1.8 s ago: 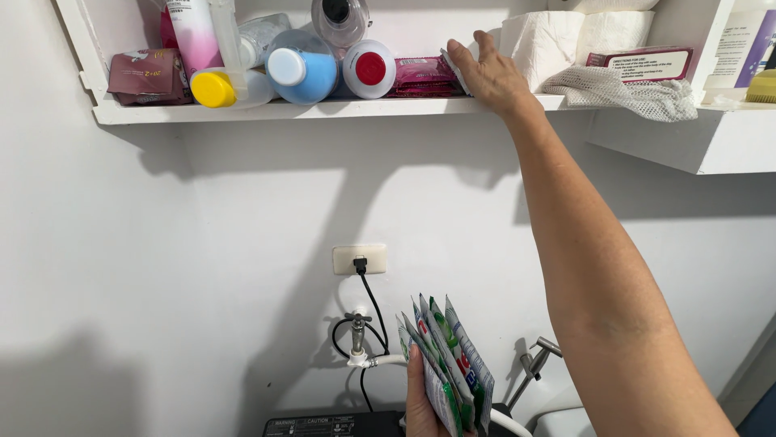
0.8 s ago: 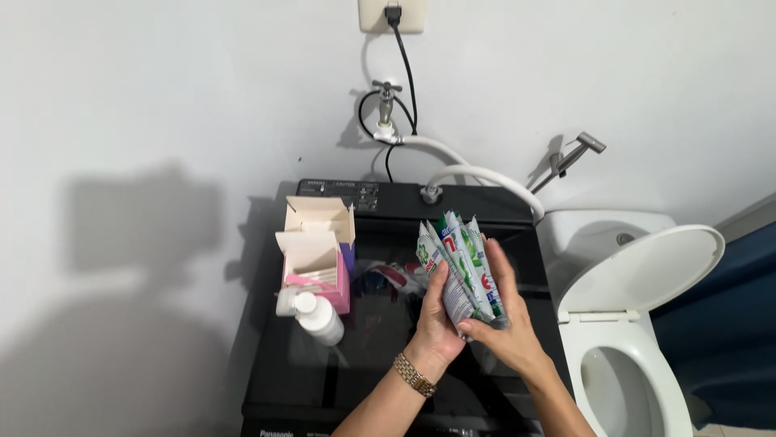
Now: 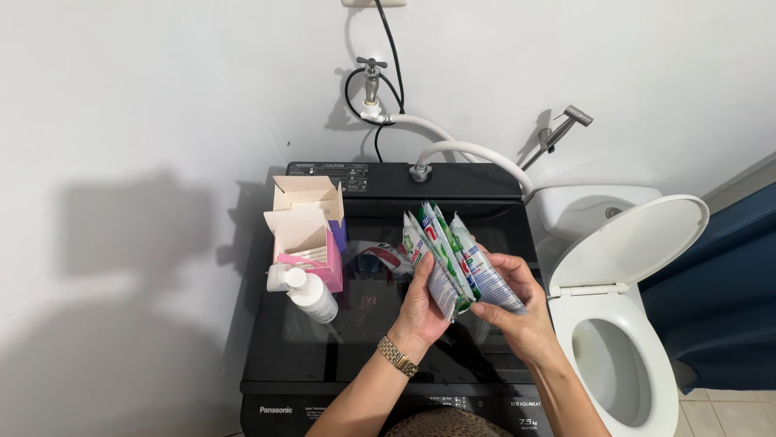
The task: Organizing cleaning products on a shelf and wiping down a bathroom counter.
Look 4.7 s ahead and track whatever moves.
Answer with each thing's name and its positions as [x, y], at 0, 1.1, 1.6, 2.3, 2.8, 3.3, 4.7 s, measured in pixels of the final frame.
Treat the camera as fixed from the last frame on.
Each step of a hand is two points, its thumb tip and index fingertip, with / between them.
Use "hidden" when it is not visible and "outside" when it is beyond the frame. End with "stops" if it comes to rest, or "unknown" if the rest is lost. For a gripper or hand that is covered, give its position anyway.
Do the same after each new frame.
stack of green and white detergent sachets: [441, 261] [442, 281] [475, 223] [597, 11] outside outside [559, 62]
green and white detergent sachet: [487, 269] [552, 153] outside outside outside outside hidden
left hand: [425, 254]/[455, 248] [425, 270]/[438, 258] unknown
right hand: [471, 307]/[485, 260] [551, 194]/[562, 150] outside outside outside outside [739, 66]/outside

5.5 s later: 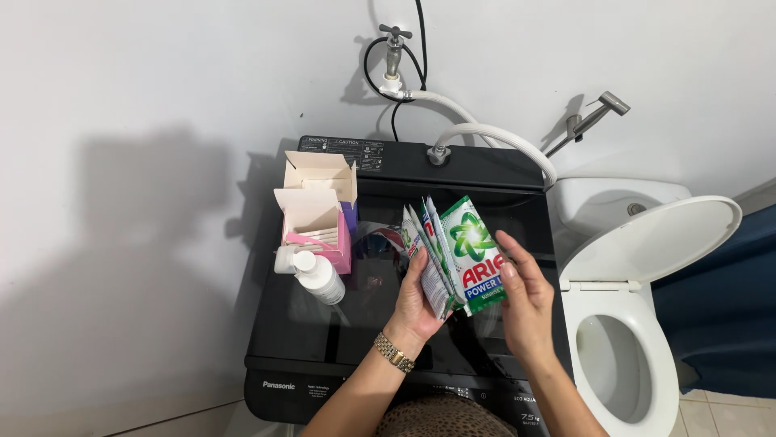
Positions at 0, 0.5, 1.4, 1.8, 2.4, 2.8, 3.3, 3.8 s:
stack of green and white detergent sachets: [441, 259] [455, 247] [569, 52] outside outside outside outside outside
green and white detergent sachet: [473, 254] [480, 242] hidden hidden hidden hidden outside outside
left hand: [423, 251]/[450, 244] [447, 239]/[476, 218] outside outside outside outside outside outside
right hand: [496, 271]/[495, 239] [480, 296]/[491, 247] outside unknown

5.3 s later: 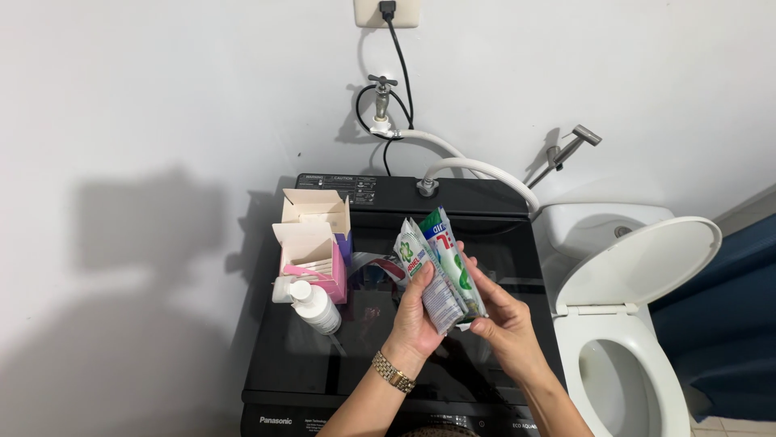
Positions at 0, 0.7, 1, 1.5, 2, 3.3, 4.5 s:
stack of green and white detergent sachets: [436, 272] [445, 277] [438, 274] [452, 269] [501, 146] [548, 16] [536, 67]
green and white detergent sachet: hidden [478, 264] [489, 260] [498, 234] [642, 12] outside hidden
left hand: [425, 263]/[450, 245] [445, 265]/[456, 255] [441, 262]/[454, 250] [451, 247]/[463, 238] [493, 110]/[512, 107] outside [521, 19]/[533, 22]
right hand: [472, 324]/[468, 268] [470, 323]/[483, 263] [516, 292]/[498, 262] [512, 269]/[512, 239] [673, 77]/[680, 20] outside outside

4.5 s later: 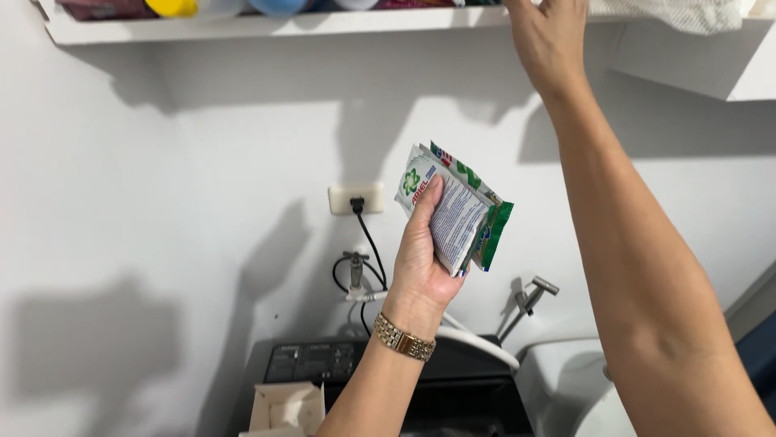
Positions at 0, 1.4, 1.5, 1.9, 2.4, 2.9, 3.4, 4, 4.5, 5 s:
stack of green and white detergent sachets: [452, 209] [413, 389] [413, 386] [422, 383] [432, 382] [436, 390] [461, 256] [449, 132] [461, 106] [470, 107]
green and white detergent sachet: hidden [452, 382] [457, 378] [471, 372] [471, 364] [477, 353] [526, 207] [548, 5] outside outside
left hand: [435, 183]/[445, 182] [400, 375]/[412, 365] [398, 373]/[410, 364] [399, 371]/[412, 364] [431, 379]/[434, 360] [430, 386]/[433, 369] [456, 251]/[461, 232] [444, 118]/[449, 105] [449, 91]/[458, 84] [458, 93]/[464, 85]
right hand: outside/[513, 8] [457, 406]/[456, 369] [464, 396]/[462, 367] [473, 397]/[482, 374] [483, 405]/[480, 368] [484, 375]/[491, 356] [531, 257]/[569, 235] [555, 56]/[583, 9] outside outside

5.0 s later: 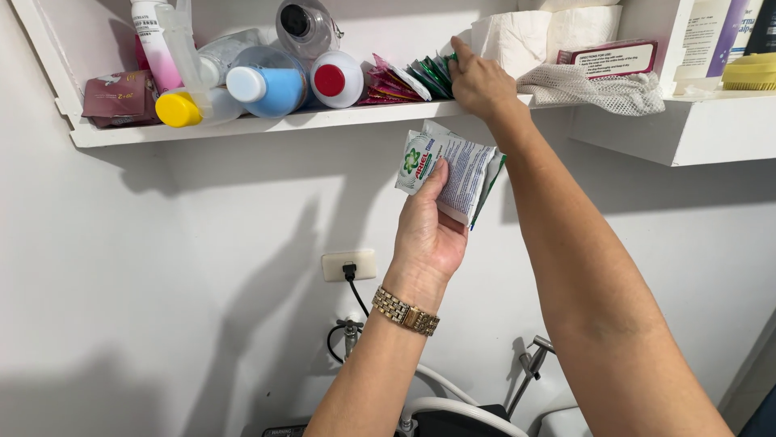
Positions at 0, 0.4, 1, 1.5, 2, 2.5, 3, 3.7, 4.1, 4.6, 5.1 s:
stack of green and white detergent sachets: [450, 174] [451, 177] [449, 256] [423, 419] outside outside [398, 426] outside outside outside [399, 433]
crumpled white tissue: outside outside outside outside outside outside outside outside [413, 415] [417, 417] outside
left hand: [438, 163]/[443, 156] [439, 168]/[445, 161] [438, 253]/[438, 233] [422, 420]/[420, 410] [395, 428]/[408, 414] [375, 436]/[395, 423] [391, 421]/[417, 410] [402, 417]/[414, 397] [417, 432]/[421, 417] outside/[416, 424] [401, 428]/[398, 408]
right hand: [453, 59]/[459, 38] [446, 54]/[457, 64] [484, 227]/[451, 200] outside/[436, 390] outside/[431, 421] outside outside/[385, 419] [405, 430]/[394, 402] [425, 401]/[421, 392] [429, 399]/[430, 396] outside

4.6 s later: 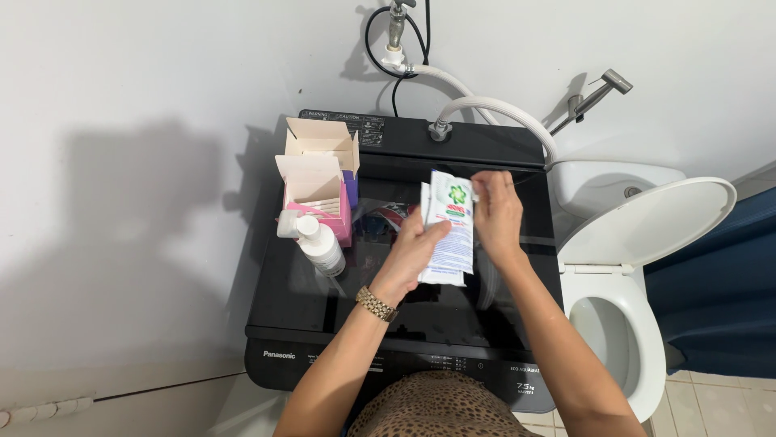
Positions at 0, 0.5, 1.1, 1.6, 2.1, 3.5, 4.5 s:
stack of green and white detergent sachets: [447, 227] [434, 210] [446, 210] [467, 200] [546, 111] hidden hidden
green and white detergent sachet: hidden hidden [456, 204] [483, 208] [608, 99] hidden outside
crumpled white tissue: [477, 194] [468, 233] [457, 287] [457, 287] [457, 287] hidden hidden
left hand: [450, 222]/[452, 206] [439, 206]/[437, 189] [448, 203]/[453, 184] [462, 228]/[459, 188] [499, 158]/[520, 91] unknown
right hand: [473, 187]/[475, 184] [437, 253]/[438, 234] [437, 255]/[454, 189] [476, 232]/[493, 194] [607, 130]/[624, 111] unknown

